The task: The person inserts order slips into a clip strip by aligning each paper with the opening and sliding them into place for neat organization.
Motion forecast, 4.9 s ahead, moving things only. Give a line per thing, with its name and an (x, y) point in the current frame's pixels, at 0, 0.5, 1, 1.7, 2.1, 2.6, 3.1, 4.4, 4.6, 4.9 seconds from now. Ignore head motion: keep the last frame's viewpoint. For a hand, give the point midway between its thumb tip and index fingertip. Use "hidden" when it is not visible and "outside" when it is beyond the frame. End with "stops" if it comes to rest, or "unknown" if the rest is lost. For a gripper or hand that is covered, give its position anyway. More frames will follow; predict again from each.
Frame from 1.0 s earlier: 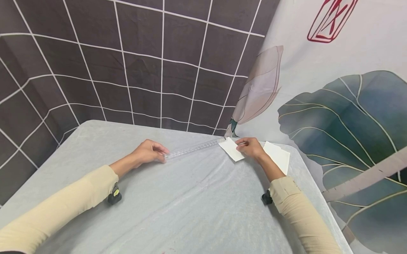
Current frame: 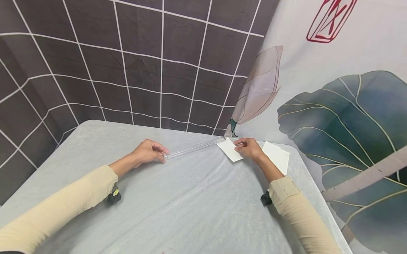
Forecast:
right hand: (238, 147) (237, 147) (237, 147) (236, 148) (235, 148) (234, 148) (233, 149) stops

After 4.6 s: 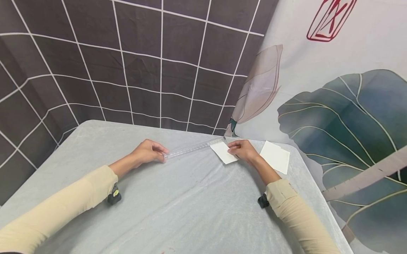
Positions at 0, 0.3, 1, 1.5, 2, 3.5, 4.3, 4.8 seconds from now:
white paper order slip: (224, 152) (223, 152) (222, 152) (221, 152) (219, 152) (218, 153) stops
right hand: (231, 149) (230, 149) (229, 150) (228, 150) (227, 151) (225, 152) stops

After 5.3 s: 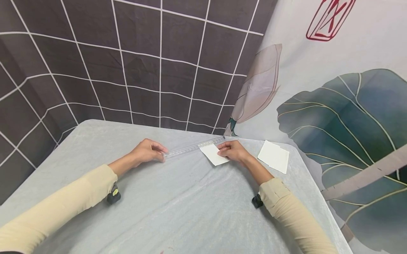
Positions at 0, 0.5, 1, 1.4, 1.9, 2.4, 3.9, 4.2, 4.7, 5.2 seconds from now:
white paper order slip: (214, 154) (213, 155) (212, 154) (211, 155) (209, 155) (208, 155) (206, 157) (206, 157) (205, 157) (202, 158)
right hand: (220, 152) (219, 152) (218, 153) (217, 153) (216, 153) (215, 154) (213, 154) (212, 155) stops

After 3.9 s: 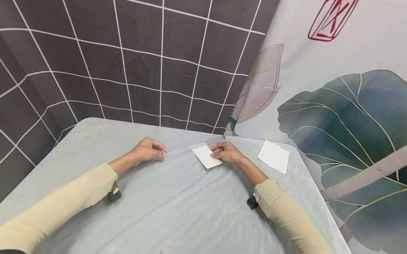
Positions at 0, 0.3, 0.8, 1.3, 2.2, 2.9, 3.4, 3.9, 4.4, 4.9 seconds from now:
white paper order slip: (207, 156) (206, 156) (205, 156) (203, 158) (201, 158) (200, 158) stops
right hand: (213, 154) (212, 154) (210, 154) (209, 155) (207, 156) (206, 156) stops

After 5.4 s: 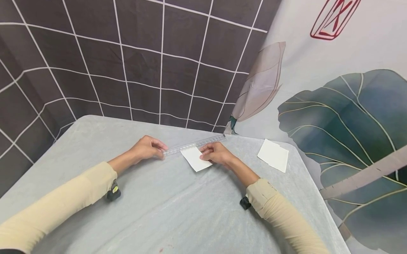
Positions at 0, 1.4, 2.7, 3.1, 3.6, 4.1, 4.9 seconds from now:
white paper order slip: (196, 159) (193, 160) (190, 161) (189, 161) (188, 161) stops
right hand: (202, 155) (200, 156) (196, 157) (195, 158) stops

